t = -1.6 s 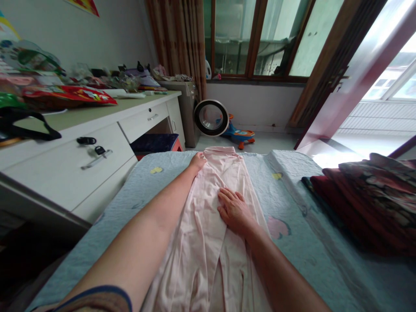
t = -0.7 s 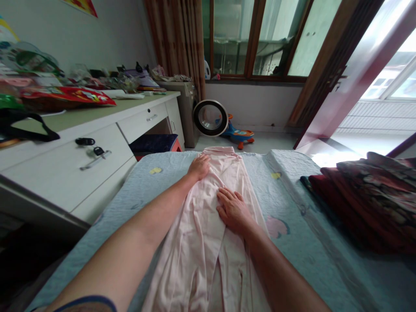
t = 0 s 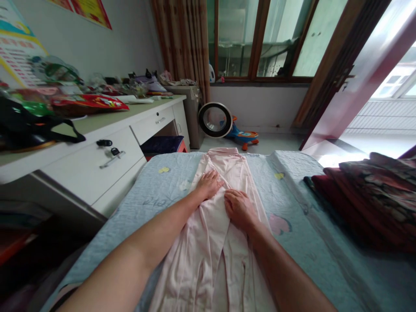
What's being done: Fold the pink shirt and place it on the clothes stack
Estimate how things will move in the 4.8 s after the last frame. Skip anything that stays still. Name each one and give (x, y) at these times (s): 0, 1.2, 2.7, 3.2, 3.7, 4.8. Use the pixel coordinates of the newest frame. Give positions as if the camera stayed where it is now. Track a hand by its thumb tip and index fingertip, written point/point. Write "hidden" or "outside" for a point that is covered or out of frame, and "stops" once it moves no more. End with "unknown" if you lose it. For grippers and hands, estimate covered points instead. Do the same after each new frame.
pink shirt: (218, 230) (223, 257) (221, 258) (220, 261) (222, 265) (221, 268)
left hand: (223, 182)/(220, 174) (209, 295)/(212, 261) outside/(211, 298) outside outside outside
right hand: (225, 201)/(221, 199) (221, 218)/(219, 205) outside/(228, 305) outside outside outside

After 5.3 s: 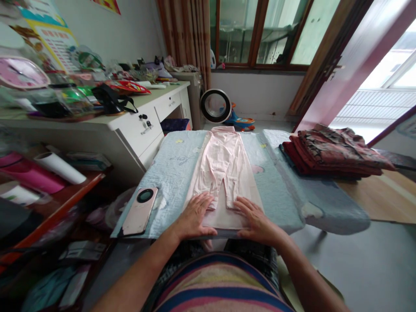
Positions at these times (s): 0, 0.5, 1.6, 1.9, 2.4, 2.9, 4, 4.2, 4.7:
left hand: (215, 234)/(216, 200) (192, 199)/(195, 190) (225, 212)/(232, 205) (232, 208)/(236, 207) (233, 205)/(237, 207) (229, 210)/(231, 211) (221, 212)/(231, 203) (209, 210)/(217, 197) (207, 190)/(208, 194)
right hand: (239, 233)/(234, 205) (261, 211)/(253, 201) (240, 191)/(238, 192) (244, 188)/(242, 190) (248, 205)/(241, 201) (246, 207)/(242, 208) (263, 233)/(251, 224) (263, 231)/(254, 229) (225, 207)/(220, 207)

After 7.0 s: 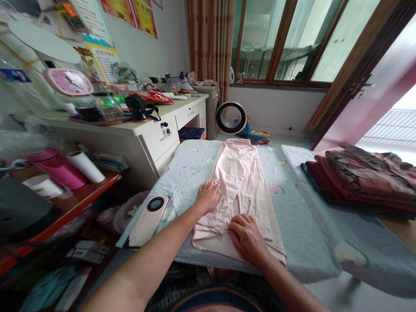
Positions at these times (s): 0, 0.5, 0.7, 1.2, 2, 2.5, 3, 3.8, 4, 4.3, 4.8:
left hand: (219, 192)/(220, 184) (218, 187)/(217, 179) (219, 180)/(218, 175) (218, 191)/(219, 180) (216, 222)/(220, 208) (226, 257)/(230, 227) (229, 244)/(234, 241) (235, 240)/(234, 242) (239, 253)/(236, 243) (237, 240)/(237, 240) (234, 237)/(235, 240)
right hand: (229, 229)/(228, 232) (230, 229)/(228, 232) (230, 229)/(228, 232) (231, 229)/(228, 231) (237, 225)/(230, 224) (239, 234)/(232, 229) (244, 259)/(240, 242) (245, 244)/(241, 245) (243, 242)/(240, 242) (242, 248)/(238, 235) (241, 236)/(233, 229)

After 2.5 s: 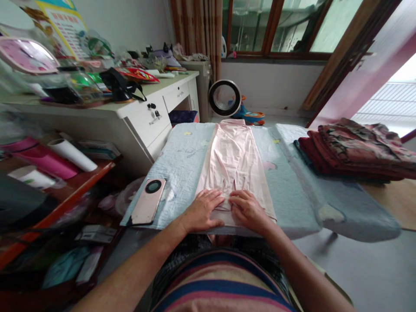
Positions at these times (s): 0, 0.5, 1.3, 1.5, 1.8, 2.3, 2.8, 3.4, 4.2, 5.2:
pink shirt: (233, 171) (234, 170) (233, 169) (233, 169) (233, 170) (233, 169) (233, 166) (233, 164) (233, 148) (233, 149)
left hand: (223, 226)/(226, 201) (225, 215)/(230, 212) (230, 212)/(230, 213) (234, 222)/(232, 214) (233, 212)/(232, 211) (230, 209)/(231, 212) (232, 172)/(236, 174) (245, 177)/(253, 174) (214, 143)/(222, 150) (213, 148)/(214, 147)
right hand: (234, 206)/(228, 203) (239, 226)/(236, 212) (240, 214)/(237, 215) (239, 212)/(235, 213) (237, 217)/(233, 207) (236, 208)/(229, 203) (238, 201)/(232, 201) (238, 195)/(234, 197) (238, 149)/(241, 152) (256, 148)/(258, 146)

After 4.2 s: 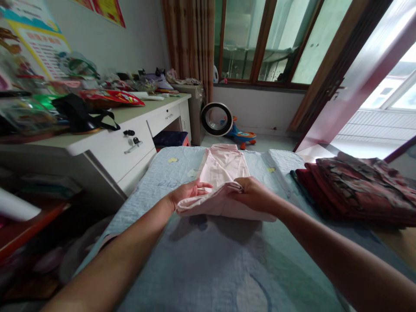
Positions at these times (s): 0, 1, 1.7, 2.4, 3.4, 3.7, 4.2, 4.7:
pink shirt: (224, 189) (225, 182) stops
left hand: (201, 180)/(211, 187) (201, 183)/(202, 181) (202, 170)/(199, 169) (201, 166)/(199, 167) (203, 165)/(201, 165) (202, 169)/(198, 168) (202, 169)/(202, 164) (206, 170)/(210, 169)
right hand: (230, 195)/(234, 199) (250, 179)/(253, 176) (244, 174)/(244, 173) (214, 187)/(212, 182) stops

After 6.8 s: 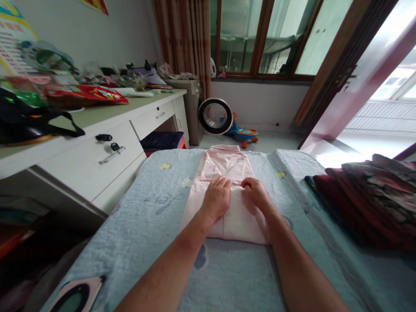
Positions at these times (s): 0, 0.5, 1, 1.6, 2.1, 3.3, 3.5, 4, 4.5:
left hand: (229, 191)/(232, 183) (237, 202)/(236, 189) stops
right hand: (247, 188)/(240, 187) (239, 187)/(235, 188) (239, 188)/(233, 187) (240, 192)/(241, 183) (242, 188)/(236, 188) (244, 187)/(241, 187) (240, 184)/(243, 186) (241, 183)/(243, 185) (250, 185)/(246, 185)

